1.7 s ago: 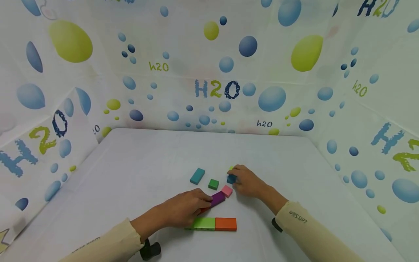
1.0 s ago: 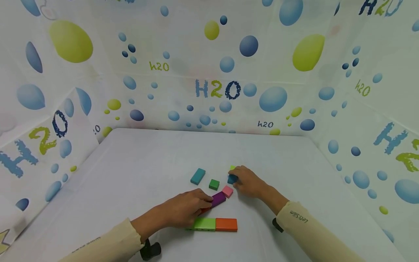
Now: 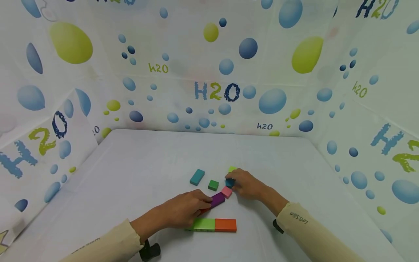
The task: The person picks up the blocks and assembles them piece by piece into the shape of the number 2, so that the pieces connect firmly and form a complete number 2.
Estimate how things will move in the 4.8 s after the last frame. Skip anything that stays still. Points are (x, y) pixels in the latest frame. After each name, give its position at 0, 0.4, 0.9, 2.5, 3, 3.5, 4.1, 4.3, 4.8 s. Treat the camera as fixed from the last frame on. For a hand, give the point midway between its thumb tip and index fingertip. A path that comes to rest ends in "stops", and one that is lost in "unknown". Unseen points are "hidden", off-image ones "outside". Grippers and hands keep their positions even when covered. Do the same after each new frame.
right hand: (224, 183) (223, 183) (228, 180) (227, 170) (228, 171) (225, 172) stops

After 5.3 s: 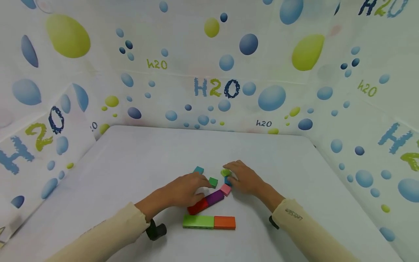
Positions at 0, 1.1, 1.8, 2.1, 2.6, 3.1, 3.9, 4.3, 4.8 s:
teal rectangular block: (198, 171) (198, 172) (203, 172) (206, 171) (212, 170) (213, 169) (217, 169) stops
left hand: (204, 193) (192, 177) (195, 175) (198, 173) (204, 172) (205, 170) (210, 169) (212, 171) (212, 184)
right hand: (220, 173) (220, 196) (218, 206) stops

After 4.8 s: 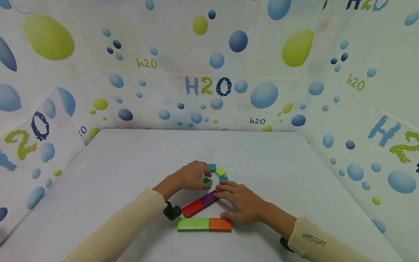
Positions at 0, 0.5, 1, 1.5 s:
small dark green square block: (208, 183) (205, 185) (195, 177) (193, 175)
left hand: (204, 183) (199, 184) (190, 176) (188, 175)

